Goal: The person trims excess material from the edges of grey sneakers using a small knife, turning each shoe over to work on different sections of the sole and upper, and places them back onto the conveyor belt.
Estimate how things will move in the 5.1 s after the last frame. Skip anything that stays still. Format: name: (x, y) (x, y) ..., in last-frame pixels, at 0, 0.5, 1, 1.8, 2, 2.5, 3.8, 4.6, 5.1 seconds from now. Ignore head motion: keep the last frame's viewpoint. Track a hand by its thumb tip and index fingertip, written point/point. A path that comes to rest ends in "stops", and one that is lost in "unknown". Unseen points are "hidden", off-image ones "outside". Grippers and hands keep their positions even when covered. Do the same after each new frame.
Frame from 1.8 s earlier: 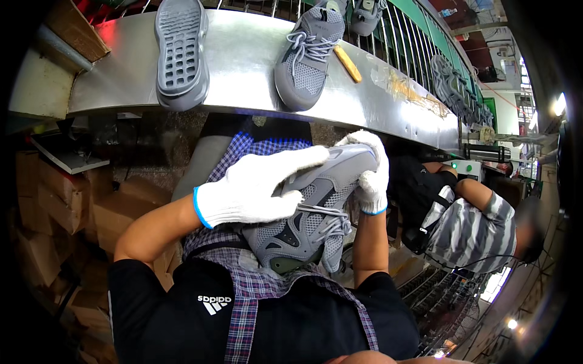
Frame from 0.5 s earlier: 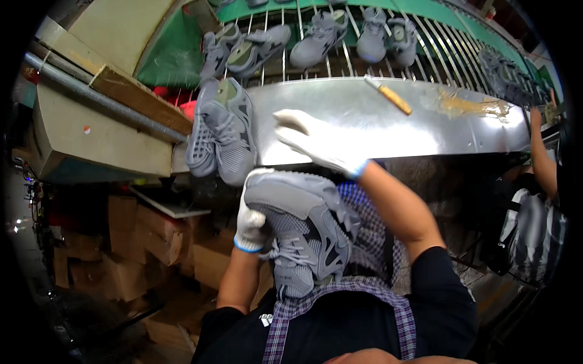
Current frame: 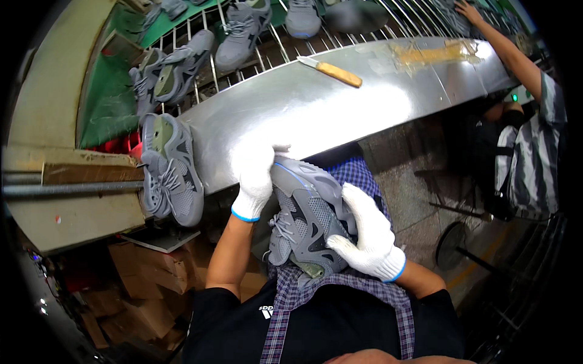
grey sneaker: (307, 218) (310, 213) (309, 213) (306, 212) (307, 212) (302, 209) (330, 182) (320, 212) (323, 187)
left hand: (267, 147)/(284, 147) (270, 154)/(278, 141) (268, 137)/(282, 128) (292, 136)/(297, 134) (291, 135)/(294, 131) (253, 137)/(267, 130) (314, 197)/(310, 156) (280, 209)/(298, 172) (328, 232)/(315, 194)
right hand: (329, 239)/(346, 190) (333, 171)/(324, 146) (293, 156)/(281, 132) (330, 199)/(315, 156) (336, 210)/(319, 175) (331, 195)/(319, 168) (365, 170)/(347, 167) (359, 225)/(353, 210) (332, 235)/(332, 190)

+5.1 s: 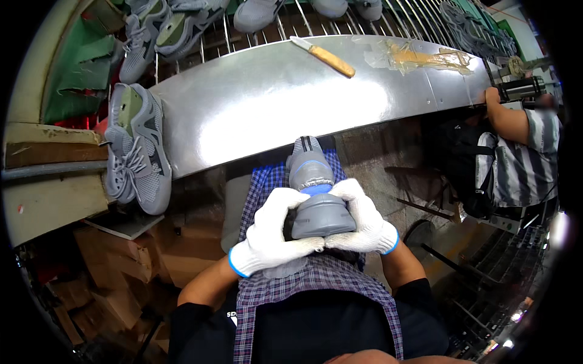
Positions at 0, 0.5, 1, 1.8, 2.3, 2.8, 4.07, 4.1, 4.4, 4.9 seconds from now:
grey sneaker: (316, 191) (319, 188) (319, 189) (266, 76) (292, 95) (306, 70) (294, 68) (294, 68) (297, 87) (280, 82)
wooden-handled knife: (325, 57) (325, 57) (325, 57) (325, 57) (384, 49) (279, 128) (264, 113) (263, 113) (339, 75) (360, 59)
left hand: (320, 244)/(309, 200) (328, 237)/(305, 192) (326, 231)/(303, 192) (203, 89)/(188, 89) (282, 161)/(234, 125) (284, 121)/(261, 56) (280, 131)/(220, 76) (280, 131)/(222, 77) (286, 134)/(233, 76) (345, 65)/(331, 33)
right hand: (322, 248)/(326, 196) (328, 238)/(331, 182) (332, 237)/(330, 182) (324, 60)/(320, 47) (405, 70)/(400, 54) (296, 134)/(306, 126) (276, 123)/(290, 106) (273, 122)/(288, 106) (339, 83)/(353, 79) (348, 62)/(357, 58)

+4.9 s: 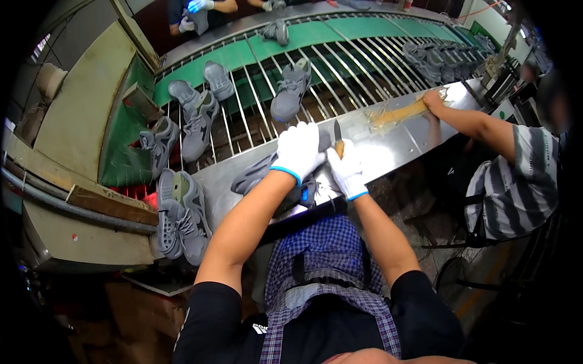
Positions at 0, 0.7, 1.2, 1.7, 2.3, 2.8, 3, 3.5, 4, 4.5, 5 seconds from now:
grey sneaker: (278, 177) (291, 181) (284, 185) (287, 179) (291, 180) (294, 180) (276, 184) (276, 185) (269, 154) (238, 217) (254, 224)
wooden-handled knife: (339, 142) (331, 153) (300, 171) (302, 167) (323, 170) (316, 163) (324, 166) (324, 167) (322, 141) (273, 258) (303, 241)
left hand: (322, 156)/(308, 133) (272, 204)/(253, 165) (279, 198)/(267, 160) (278, 196)/(273, 165) (279, 194)/(286, 156) (291, 191)/(296, 157) (258, 166)/(256, 156) (261, 171)/(258, 158) (269, 160)/(260, 102) (229, 240)/(207, 202) (237, 230)/(251, 219)
right hand: (328, 149)/(337, 142) (323, 162)/(330, 153) (301, 181)/(315, 173) (304, 169)/(310, 184) (322, 177)/(333, 172) (318, 169)/(323, 170) (320, 174)/(326, 173) (316, 174)/(316, 175) (304, 159)/(312, 155) (276, 259)/(261, 223) (305, 241)/(281, 222)

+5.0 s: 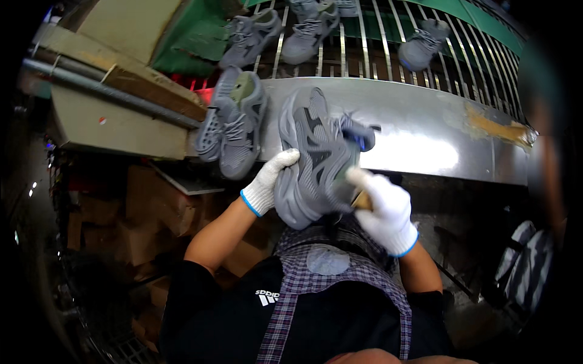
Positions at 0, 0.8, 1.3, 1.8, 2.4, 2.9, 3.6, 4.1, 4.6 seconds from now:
grey sneaker: (314, 157) (457, 48) (498, 34) (498, 34) hidden hidden hidden hidden hidden
grey rubber sole: (215, 116) (215, 116) (215, 116) (215, 116) (215, 116) (220, 114) (233, 113) (226, 102) (379, 116)
wooden-handled knife: (361, 201) (433, 130) (433, 136) (443, 120) (450, 135) stops
grey sneaker upper: (423, 45) (423, 46) (423, 46) (417, 47) (397, 197) (411, 167) (402, 51) (389, 47) (389, 47)
left hand: (294, 155)/(313, 150) (452, 46)/(434, 33) (436, 48)/(422, 37) (407, 54)/(411, 38) (252, 70)/(240, 63) (222, 101)/(216, 87) (208, 148)/(208, 151) (204, 144)/(203, 131) (291, 201)/(269, 156)
right hand: (361, 201)/(350, 171) (427, 136)/(437, 127) (425, 142)/(439, 133) (436, 132)/(453, 123) (404, 192)/(381, 188) (414, 157)/(395, 156) (401, 41)/(410, 44) (328, 130)/(337, 101) (331, 148)/(339, 125)

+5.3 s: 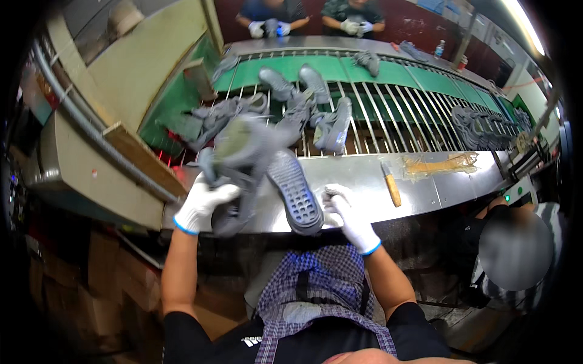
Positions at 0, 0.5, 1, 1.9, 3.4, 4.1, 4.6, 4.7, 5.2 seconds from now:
grey sneaker upper: (241, 173) (356, 246) (365, 270) (342, 285) (368, 279) (356, 267) (342, 258) (319, 259) (304, 258)
grey rubber sole: (294, 191) (291, 193) (332, 238) (348, 241) (343, 274) (321, 267) (310, 251) (341, 226) (326, 247)
left hand: (236, 193)/(237, 168) (277, 157)/(263, 152) (334, 207)/(337, 194) (335, 236)/(347, 228) (346, 272)/(355, 244) (360, 212)/(366, 205) (326, 246)/(334, 199) (318, 234)/(323, 196) (304, 243)/(310, 214)
right hand: (332, 200)/(327, 189) (371, 245)/(346, 246) (374, 252)/(352, 251) (351, 273)/(337, 267) (373, 277)/(368, 267) (356, 264)/(349, 255) (339, 256)/(335, 248) (330, 261)/(332, 249) (333, 246)/(335, 224)

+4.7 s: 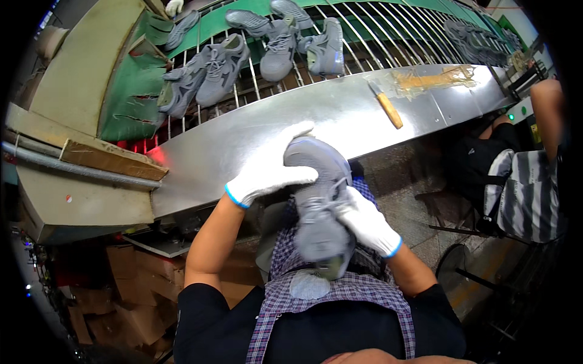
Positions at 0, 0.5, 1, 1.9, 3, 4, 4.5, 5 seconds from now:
grey sneaker upper: (322, 207) (303, 211) (306, 201) (305, 210) (309, 226) (331, 223) (347, 196) (339, 191)
grey rubber sole: (339, 162) (327, 183) (338, 185) (323, 180) (348, 234) (373, 226) (355, 228) (351, 229)
left hand: (313, 181)/(308, 133) (300, 193)/(301, 156) (309, 171)/(307, 137) (304, 140)/(302, 128) (276, 161)/(283, 132) (322, 238)/(325, 193) (343, 212)/(338, 187) (351, 249)/(339, 212)
right hand: (334, 207)/(335, 190) (334, 191)/(330, 164) (342, 208)/(341, 162) (332, 212)/(321, 182) (300, 204)/(296, 134) (375, 212)/(370, 189) (354, 252)/(359, 210) (354, 254)/(357, 207)

